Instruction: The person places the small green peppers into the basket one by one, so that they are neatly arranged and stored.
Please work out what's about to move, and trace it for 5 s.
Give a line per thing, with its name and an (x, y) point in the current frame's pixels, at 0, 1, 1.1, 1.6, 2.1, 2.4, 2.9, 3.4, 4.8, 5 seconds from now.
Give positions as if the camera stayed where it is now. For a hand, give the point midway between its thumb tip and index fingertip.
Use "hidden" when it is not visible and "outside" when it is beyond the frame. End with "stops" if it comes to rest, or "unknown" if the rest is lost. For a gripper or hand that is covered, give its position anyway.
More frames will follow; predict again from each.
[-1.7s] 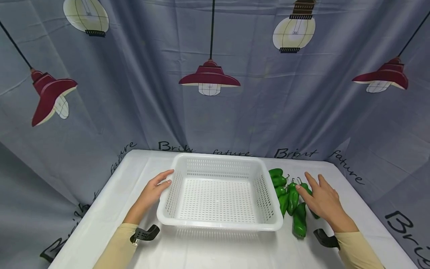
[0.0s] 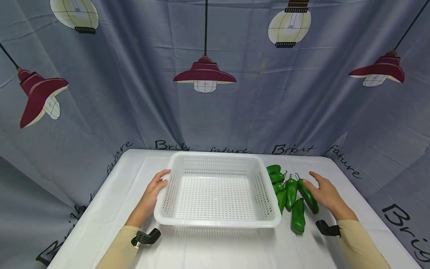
slender green pepper with stem: (308, 197) (308, 197) (308, 197) (308, 196) (308, 196) (307, 196) (307, 196) (307, 196) (291, 177) (286, 175)
right hand: (313, 177) (310, 184) (310, 184) (308, 185) (308, 185) (308, 185) (308, 185) (309, 184) (292, 166) (287, 164)

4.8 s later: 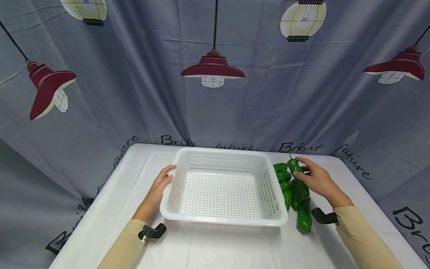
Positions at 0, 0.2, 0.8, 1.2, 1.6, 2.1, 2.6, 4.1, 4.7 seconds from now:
slender green pepper with stem: (299, 176) (294, 175) (280, 172) (269, 171) (256, 168) (238, 170) (226, 173) (200, 180) (196, 184)
right hand: (300, 165) (295, 163) (281, 158) (269, 157) (258, 154) (241, 157) (229, 160) (201, 167) (196, 172)

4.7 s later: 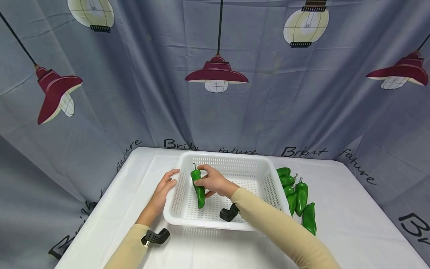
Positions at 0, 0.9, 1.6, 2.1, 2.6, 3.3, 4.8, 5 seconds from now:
slender green pepper with stem: (199, 188) (197, 191) (195, 193) (191, 195) stops
right hand: (199, 176) (199, 180) (197, 182) (196, 183) (196, 183) (198, 181) (242, 165) (249, 164)

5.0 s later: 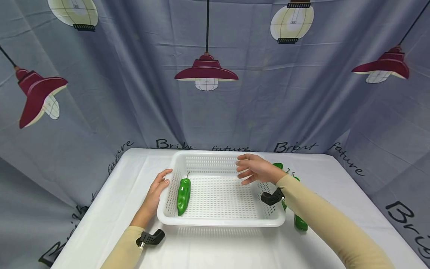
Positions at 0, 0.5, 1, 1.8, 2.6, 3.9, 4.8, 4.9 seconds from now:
thick green pepper: (300, 222) (300, 222) (300, 222) (300, 222) (300, 222) (300, 212) (305, 208) (305, 208)
right hand: (242, 161) (263, 158) (289, 162) (314, 180) (313, 196) (303, 201) (315, 200) (316, 200)

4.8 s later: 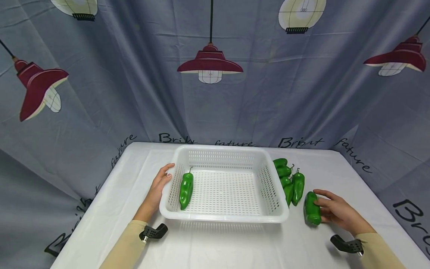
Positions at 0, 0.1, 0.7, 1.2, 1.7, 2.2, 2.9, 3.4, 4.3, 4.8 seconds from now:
thick green pepper: (312, 208) (312, 209) (313, 207) (312, 205) (310, 197) (304, 187) (286, 173) (267, 170) (239, 170) (228, 171)
right hand: (320, 197) (321, 198) (321, 197) (320, 196) (317, 187) (311, 177) (293, 162) (272, 158) (245, 159) (234, 160)

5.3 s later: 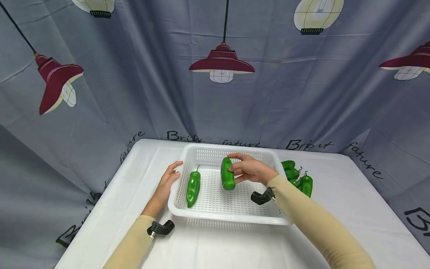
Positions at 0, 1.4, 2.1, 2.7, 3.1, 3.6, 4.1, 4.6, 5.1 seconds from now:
thick green pepper: (228, 173) (210, 185) (209, 187) stops
right hand: (232, 163) (213, 175) (211, 177) (210, 178) (210, 179) (208, 180) (209, 179) (219, 172) (253, 157)

